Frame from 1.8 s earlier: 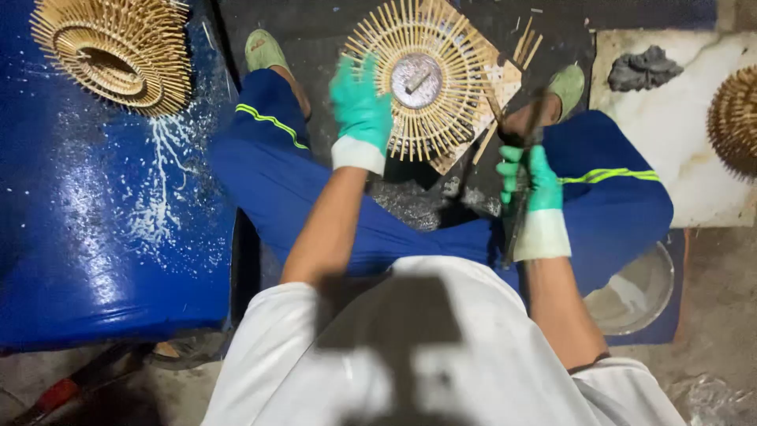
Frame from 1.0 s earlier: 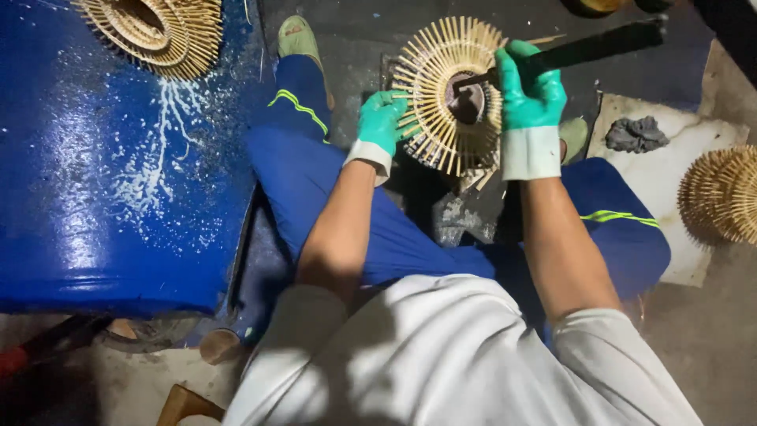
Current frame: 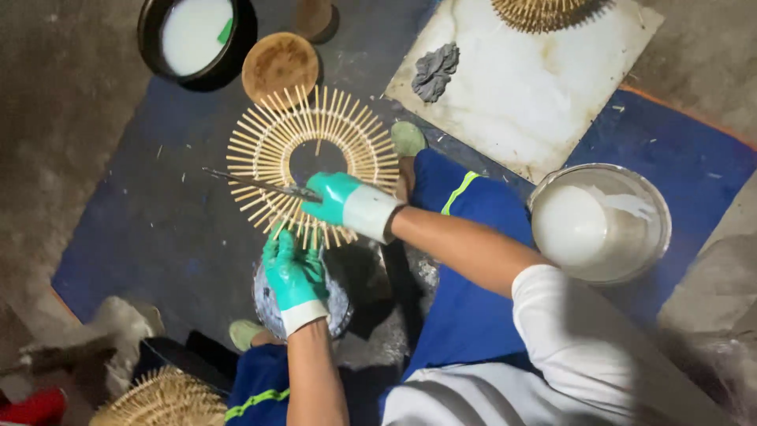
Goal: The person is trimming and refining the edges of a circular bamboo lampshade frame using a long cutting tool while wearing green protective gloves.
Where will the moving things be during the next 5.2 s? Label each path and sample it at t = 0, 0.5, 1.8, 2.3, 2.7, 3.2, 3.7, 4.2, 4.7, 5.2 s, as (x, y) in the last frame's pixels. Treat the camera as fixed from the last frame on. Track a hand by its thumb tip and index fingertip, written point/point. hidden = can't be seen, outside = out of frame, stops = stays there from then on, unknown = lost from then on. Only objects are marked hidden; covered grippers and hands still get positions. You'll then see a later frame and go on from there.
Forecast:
round spoked bamboo frame: (315, 166) (472, 59) hidden hidden hidden hidden (515, 95) stops
round spoked bamboo frame: hidden hidden (161, 423) outside outside (144, 350) (249, 190) (306, 227) (313, 224) (333, 225)
long dark metal blade: (270, 186) (431, 69) hidden hidden hidden hidden (337, 112) (374, 159) (372, 148) (394, 149)
left hand: (283, 236)/(280, 227) (304, 195)/(297, 193) (186, 394)/outside (196, 411)/outside outside outside/(164, 425) (271, 303)/(257, 285) (217, 278)/(248, 248) (203, 285)/(255, 250) (297, 286)/(292, 270)
right hand: (305, 206)/(314, 195) (446, 89)/(449, 86) unknown

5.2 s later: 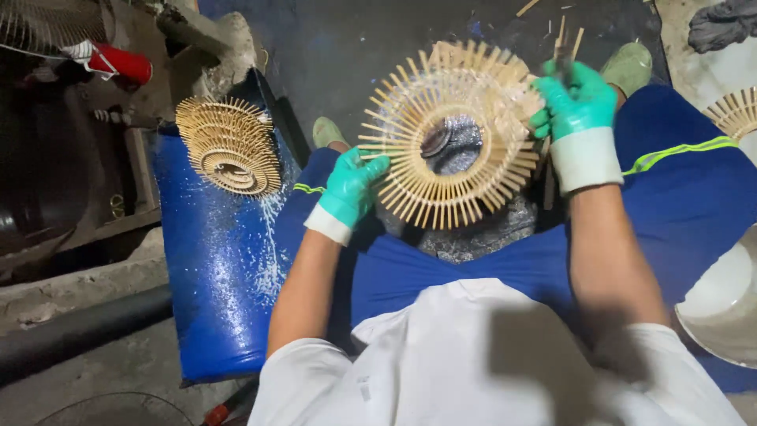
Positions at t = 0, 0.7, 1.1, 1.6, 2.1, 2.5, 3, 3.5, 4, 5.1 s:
round spoked bamboo frame: (451, 140) (432, 78) (429, 75) (417, 76) (418, 78) (419, 81) (415, 81) (418, 64) (410, 72) (404, 51)
long dark metal blade: (556, 118) (514, 204) (509, 191) (502, 197) (505, 204) (502, 200) (500, 201) (497, 197) (501, 191) (493, 195)
left hand: (386, 163)/(390, 148) (376, 129)/(368, 115) (375, 125)/(368, 109) (378, 134)/(363, 114) (372, 131)/(361, 115) (370, 132)/(358, 118) (371, 132)/(360, 119) (385, 145)/(368, 118) (367, 130)/(358, 117) (375, 135)/(356, 107)
right hand: (537, 88)/(542, 79) (487, 177)/(473, 159) (491, 171)/(481, 157) (479, 174)/(463, 165) (480, 179)/(466, 168) (481, 172)/(471, 154) (477, 179)/(461, 169) (478, 165)/(459, 167) (481, 173)/(465, 157) (471, 171)/(454, 164)

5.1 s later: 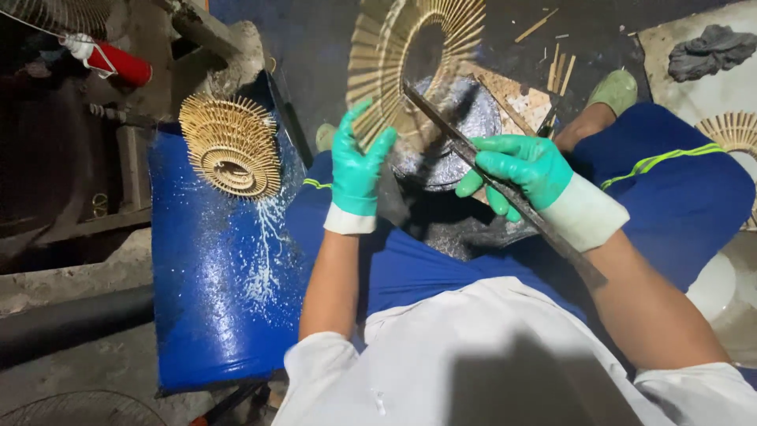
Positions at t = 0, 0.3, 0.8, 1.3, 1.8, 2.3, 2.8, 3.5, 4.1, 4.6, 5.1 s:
round spoked bamboo frame: (420, 57) (417, 73) (420, 73) (427, 71) (422, 78) (410, 77) (427, 77) (416, 87) (416, 150) (411, 158) (411, 149)
long dark metal blade: (504, 183) (501, 176) (504, 181) (507, 183) (505, 189) (504, 178) (509, 186) (515, 196) (502, 159) (481, 142) (482, 137)
left hand: (389, 134)/(372, 107) (375, 130)/(365, 116) (383, 135)/(370, 118) (387, 139)/(371, 118) (375, 137)/(366, 124) (370, 134)/(360, 123) (386, 141)/(368, 116) (374, 139)/(362, 126) (397, 201)/(406, 179) (372, 186)/(350, 170) (413, 160)/(411, 135)
right hand: (484, 160)/(466, 157) (485, 147)/(467, 140) (483, 150)/(466, 160) (485, 149)/(469, 160) (478, 166)/(460, 158) (485, 149)/(467, 144) (483, 161)/(464, 163) (487, 168)/(468, 159) (480, 145)/(484, 151) (460, 145)/(465, 146) (460, 140)/(465, 142)

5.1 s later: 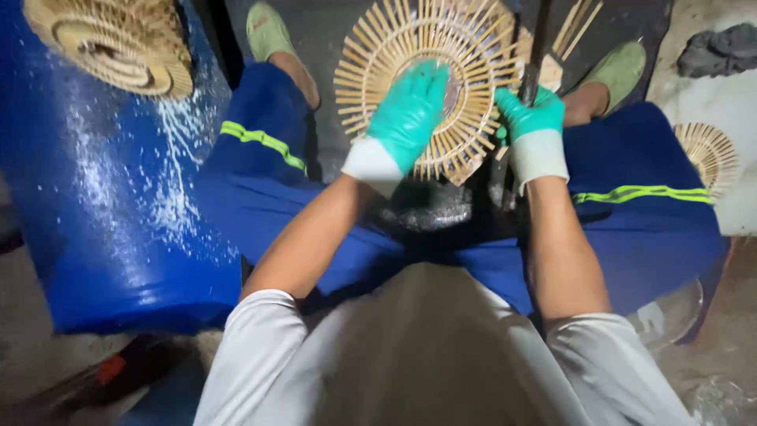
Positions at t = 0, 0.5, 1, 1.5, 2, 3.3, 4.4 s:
round spoked bamboo frame: (429, 88) (423, 90) (419, 90) (418, 89) (423, 94) (424, 106) (419, 97)
long dark metal blade: (528, 95) (515, 96) (574, 158) (560, 194) (591, 198) (572, 210) (606, 160)
left hand: (429, 106)/(434, 68) (435, 102)/(432, 72) (432, 107)/(420, 69) (437, 106)/(425, 84) (429, 124)/(420, 79) (414, 135)/(428, 84) (427, 125)/(418, 77)
right hand: (498, 92)/(502, 94) (490, 95)/(498, 93) (578, 152)/(571, 134) (505, 167)/(503, 152) (533, 166)/(523, 158) (501, 164)/(498, 149) (578, 154)/(596, 113)

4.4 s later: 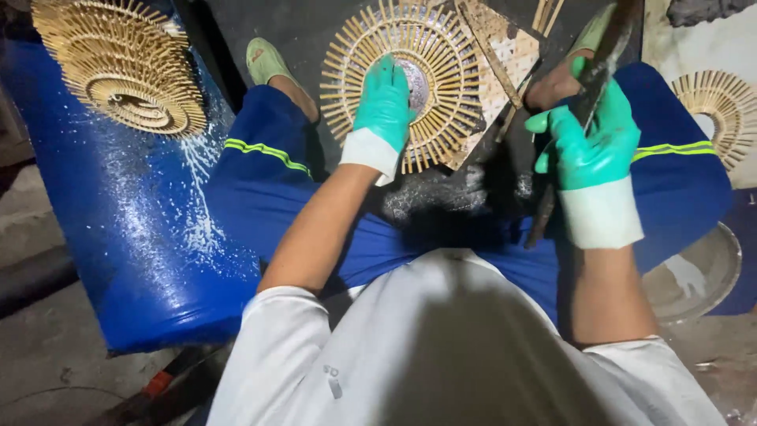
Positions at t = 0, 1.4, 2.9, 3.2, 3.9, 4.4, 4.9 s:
long dark metal blade: (582, 118) (537, 190) (514, 84) (498, 63) stops
left hand: (414, 112)/(398, 67) (406, 111)/(416, 71) (366, 112)/(362, 82) (363, 104)/(356, 75) (379, 112)/(369, 78) (366, 110)/(366, 76) (391, 127)/(375, 87)
right hand: (551, 116)/(565, 73) (537, 155)/(519, 136) (510, 101)/(528, 61) (516, 73)/(525, 55) (410, 46)/(440, 45) (430, 73)/(449, 91) (450, 59)/(459, 81)

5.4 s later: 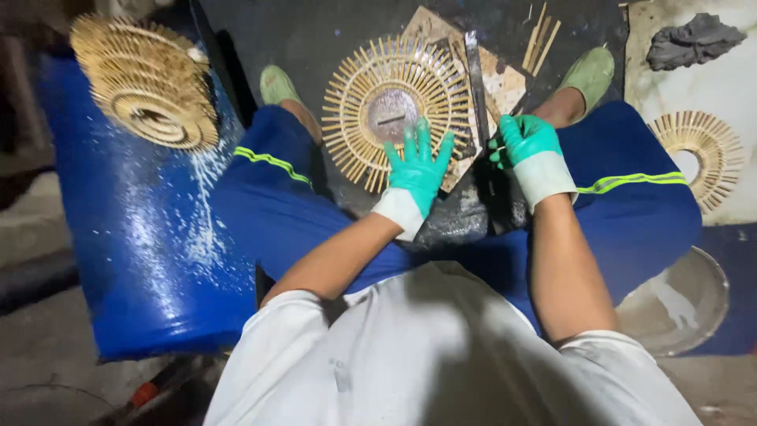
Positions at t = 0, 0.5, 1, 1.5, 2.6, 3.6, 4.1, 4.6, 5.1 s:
round spoked bamboo frame: (395, 115) (356, 95) (396, 120) (395, 111) (415, 114) (402, 118) (398, 123) (404, 130) (413, 127)
small round slotted disc: (393, 116) (393, 116) (393, 116) (393, 116) (415, 118) (400, 123) (398, 128) (409, 137) (417, 132)
left hand: (434, 168)/(448, 131) (282, 101)/(266, 66) (338, 129)/(333, 114) (404, 137)/(403, 83) (400, 122)/(411, 106) (317, 123)/(331, 120) (346, 141)/(323, 131) (406, 117)/(373, 80) (406, 113)/(377, 83)
right hand: (505, 118)/(499, 135) (487, 112)/(482, 106) (448, 113)/(450, 115) (447, 106)/(449, 105) (494, 116)/(492, 125) (476, 108)/(473, 103) (479, 90)/(493, 102) (420, 84)/(437, 85) (418, 72)/(436, 65)

